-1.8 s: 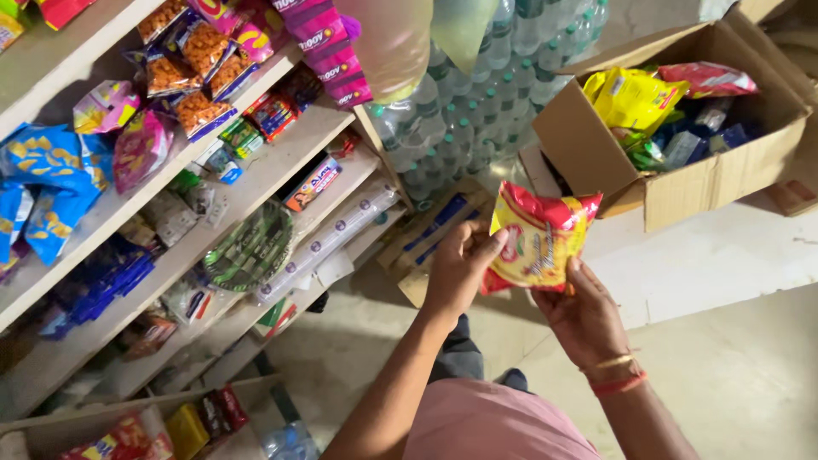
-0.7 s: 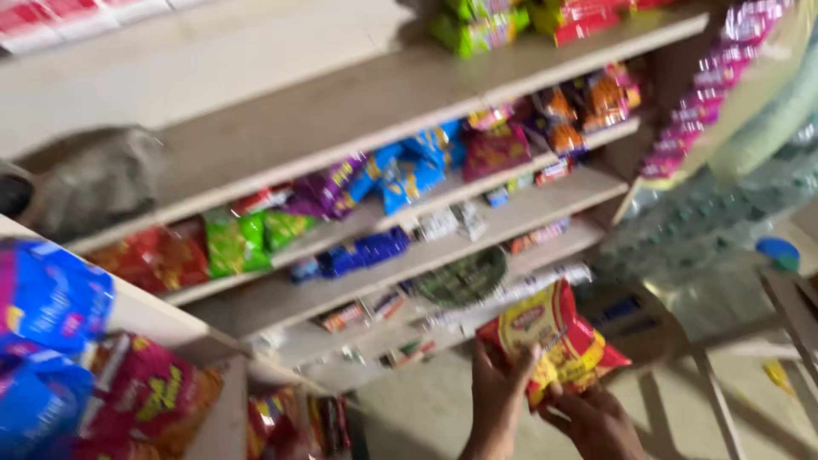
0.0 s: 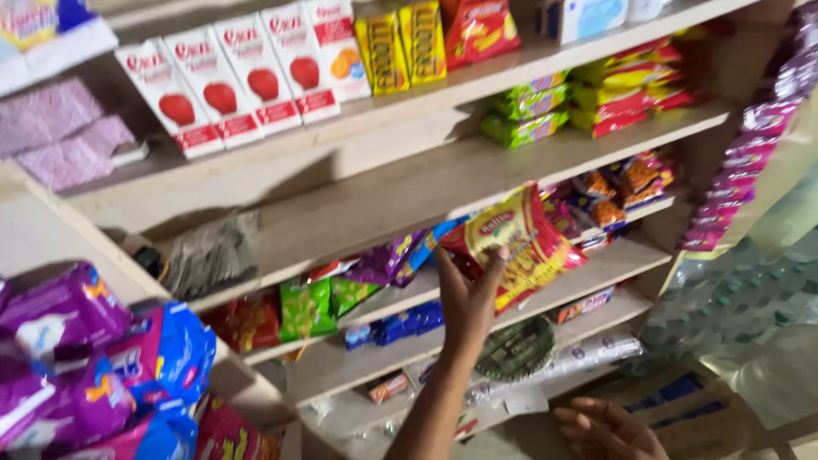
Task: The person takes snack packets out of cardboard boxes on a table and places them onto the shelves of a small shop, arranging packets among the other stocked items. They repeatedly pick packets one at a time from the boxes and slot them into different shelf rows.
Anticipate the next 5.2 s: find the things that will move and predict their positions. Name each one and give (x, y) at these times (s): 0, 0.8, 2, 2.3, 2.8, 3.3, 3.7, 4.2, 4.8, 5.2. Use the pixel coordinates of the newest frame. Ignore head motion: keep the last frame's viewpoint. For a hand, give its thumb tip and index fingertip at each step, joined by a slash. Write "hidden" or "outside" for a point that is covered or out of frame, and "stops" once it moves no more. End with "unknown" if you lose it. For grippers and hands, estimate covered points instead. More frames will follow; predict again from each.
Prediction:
red and yellow snack packet: (514, 245) (579, 233) (605, 347) (603, 349) (596, 356) (610, 343) (596, 337) (519, 223) (477, 172) (473, 170)
left hand: (502, 252)/(463, 230) (570, 234)/(537, 217) (541, 317)/(558, 318) (528, 320)/(546, 323) (518, 316)/(534, 322) (573, 353)/(571, 345) (571, 353)/(559, 334) (494, 240)/(490, 232) (460, 172)/(463, 179) (472, 207)/(440, 156)
right hand: (573, 409)/(560, 384) (641, 420)/(634, 409) (640, 402)/(619, 397) (636, 405)/(617, 404) (638, 404)/(614, 387) (649, 392)/(630, 374) (637, 399)/(612, 382) (641, 397)/(617, 380) (654, 386)/(627, 373) (652, 389)/(626, 377)

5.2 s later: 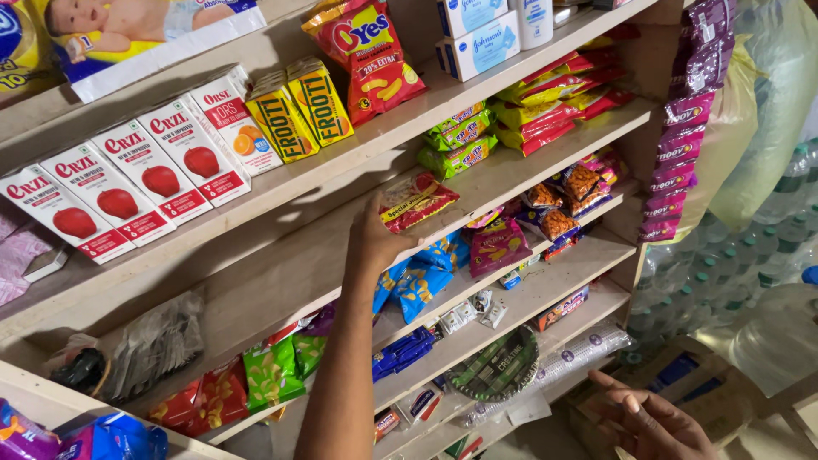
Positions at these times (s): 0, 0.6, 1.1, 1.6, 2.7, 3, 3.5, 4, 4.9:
red and yellow snack packet: (417, 201) (415, 196) (409, 194) (405, 192) (404, 189) (404, 190) (401, 198) (401, 198) hidden
left hand: (422, 238)/(382, 192) (412, 214)/(385, 194) (408, 222)/(367, 184) (403, 213)/(367, 189) (398, 218)/(360, 193) (392, 210)/(371, 198) (554, 385)/(539, 362) outside/(684, 444) outside
right hand: (629, 395)/(603, 386) (629, 401)/(603, 389) (618, 403)/(598, 395) (613, 407)/(594, 401) (623, 417)/(600, 411) (636, 420)/(610, 415) (658, 424)/(630, 416) outside/(767, 457) outside

